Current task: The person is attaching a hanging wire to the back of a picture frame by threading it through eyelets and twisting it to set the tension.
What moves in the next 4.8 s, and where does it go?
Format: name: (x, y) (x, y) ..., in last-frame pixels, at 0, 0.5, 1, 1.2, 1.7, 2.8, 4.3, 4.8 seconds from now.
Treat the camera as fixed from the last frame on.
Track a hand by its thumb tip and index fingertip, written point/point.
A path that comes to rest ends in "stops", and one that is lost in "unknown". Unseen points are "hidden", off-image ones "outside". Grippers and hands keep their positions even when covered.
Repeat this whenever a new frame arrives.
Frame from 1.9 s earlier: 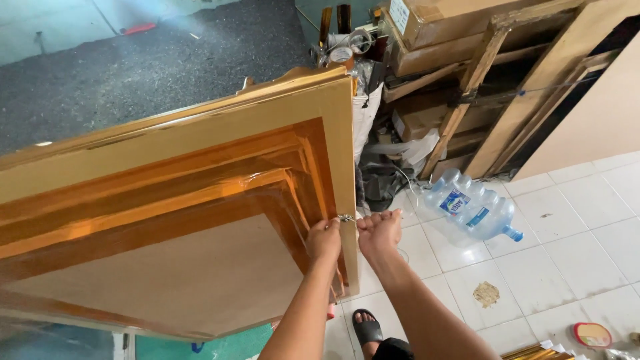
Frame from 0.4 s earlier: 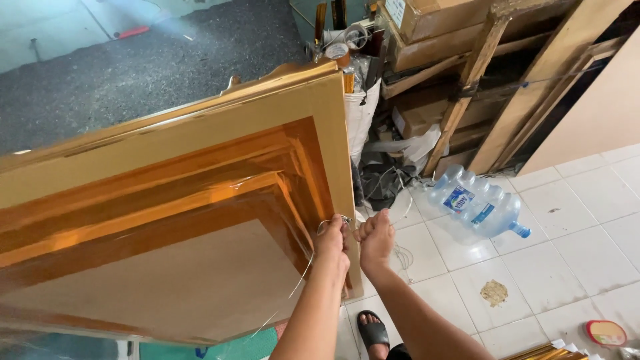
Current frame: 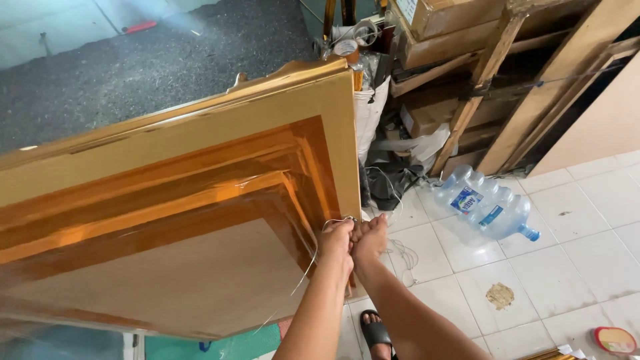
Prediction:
thin silver hanging wire: (342, 220) (339, 219) (339, 220) (342, 221) (347, 221) (355, 214) (351, 218) (342, 223)
left hand: (353, 222)/(351, 222) (351, 227)/(339, 219) (342, 233)/(336, 216) (336, 219)/(333, 217) (339, 219)/(339, 220) (349, 220)/(348, 220) (347, 219)/(341, 228) (341, 230)/(335, 220)
right hand: (377, 209)/(368, 225) (342, 226)/(348, 220) (344, 224)/(345, 227) (349, 227)/(349, 220) (353, 225)/(347, 217) (356, 224)/(362, 219) (350, 223)/(352, 224) (352, 230)/(349, 225)

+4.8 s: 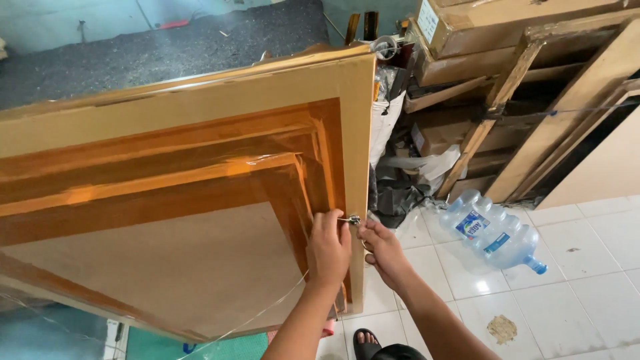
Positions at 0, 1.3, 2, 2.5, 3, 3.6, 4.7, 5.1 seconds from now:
thin silver hanging wire: (349, 220) (362, 223) (353, 227) (353, 220) (350, 220) (352, 222) (358, 219) (357, 220)
left hand: (347, 226)/(342, 215) (349, 217)/(346, 227) (338, 226)/(344, 241) (346, 221)/(348, 226) (342, 219)/(345, 216) (341, 224)/(346, 228) (351, 232)/(362, 249) (351, 226)/(355, 238)
right hand: (358, 229)/(355, 225) (371, 224)/(357, 229) (432, 231)/(442, 230) (356, 232)/(352, 232) (362, 218)/(354, 220) (361, 224)/(357, 222) (348, 213)/(361, 211) (362, 212)/(369, 216)

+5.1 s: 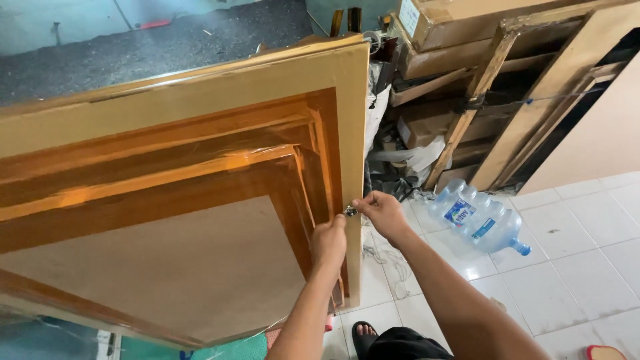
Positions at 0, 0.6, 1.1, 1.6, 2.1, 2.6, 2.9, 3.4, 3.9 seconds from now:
left hand: (345, 216)/(348, 228) (342, 210)/(349, 221) (339, 210)/(347, 230) (348, 224)/(361, 248) (339, 238)/(349, 252) (356, 243)/(360, 259) (346, 223)/(349, 225) (342, 214)/(354, 218) (340, 217)/(350, 221)
right hand: (354, 202)/(361, 207) (349, 216)/(363, 207) (347, 215)/(356, 213) (355, 207)/(344, 210) (347, 205)/(347, 218) (344, 203)/(344, 212) (360, 207)/(354, 208) (351, 223)/(353, 228) (360, 190)/(355, 196)

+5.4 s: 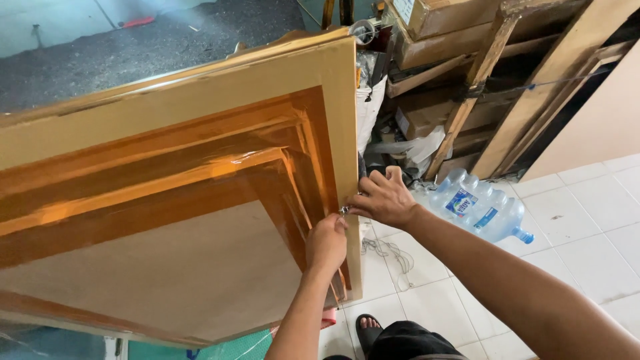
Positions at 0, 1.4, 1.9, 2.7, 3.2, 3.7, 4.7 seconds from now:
thin silver hanging wire: (343, 212) (344, 211) (347, 211) (334, 245) (326, 225) (325, 237) (336, 201)
left hand: (341, 220)/(352, 229) (341, 210)/(350, 217) (335, 223)/(336, 228) (346, 222)/(346, 232) (294, 299)/(322, 339) (225, 324)/(235, 317) (324, 243)/(336, 240)
right hand: (345, 210)/(361, 201) (344, 209)/(339, 205) (393, 217)/(397, 207) (338, 295)/(330, 276) (319, 285)/(325, 277) (337, 291)/(331, 298) (364, 204)/(370, 198)

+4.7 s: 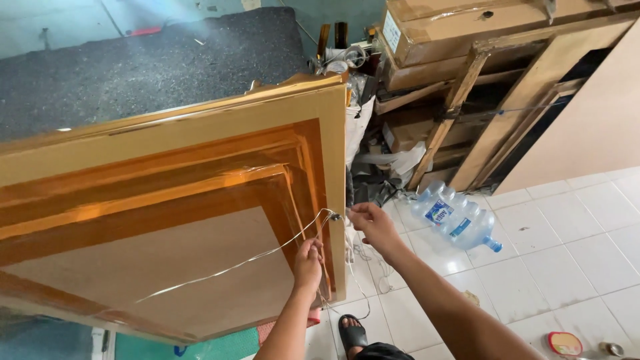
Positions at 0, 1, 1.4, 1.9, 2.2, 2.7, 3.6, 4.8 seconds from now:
thin silver hanging wire: (324, 212) (328, 220) (330, 220) (329, 220) (330, 221) (330, 221) (334, 215) (339, 219)
left hand: (312, 248)/(322, 246) (313, 252)/(323, 254) (316, 241)/(320, 246) (318, 245)/(324, 244) (316, 242)/(323, 242) (322, 241)/(331, 241) (326, 222)/(332, 217) (367, 216)/(379, 226)
right hand: (348, 216)/(353, 210) (345, 231)/(348, 229) (345, 232)/(349, 230) (345, 231)/(349, 230) (345, 231)/(350, 230) (349, 234)/(349, 227) (343, 228)/(345, 212) (462, 194)/(491, 195)

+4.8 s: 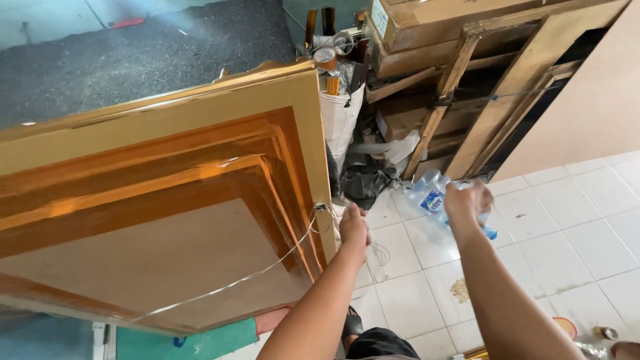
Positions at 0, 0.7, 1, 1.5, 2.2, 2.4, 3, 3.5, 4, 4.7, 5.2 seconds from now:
thin silver hanging wire: (325, 210) (319, 206) (316, 210) (319, 208) (318, 209) (317, 208) (315, 216) (320, 216) (284, 241) (308, 254) (306, 257)
left hand: (352, 207)/(365, 216) (298, 214)/(309, 205) (293, 217)/(302, 210) (321, 210)/(330, 207) (318, 216)/(319, 211) (274, 222)/(293, 213) (269, 211)/(289, 219) (303, 218)/(306, 226) (283, 224)/(300, 217) (307, 244)/(316, 237) (304, 257)/(315, 245)
right hand: (449, 182)/(478, 183) (348, 181)/(357, 190) (372, 180)/(386, 196) (362, 228)/(361, 218) (325, 203)/(329, 209) (324, 198)/(333, 206) (336, 196)/(350, 201) (332, 224)/(330, 240) (311, 228)/(313, 239) (323, 219)/(318, 221) (320, 220)/(315, 221)

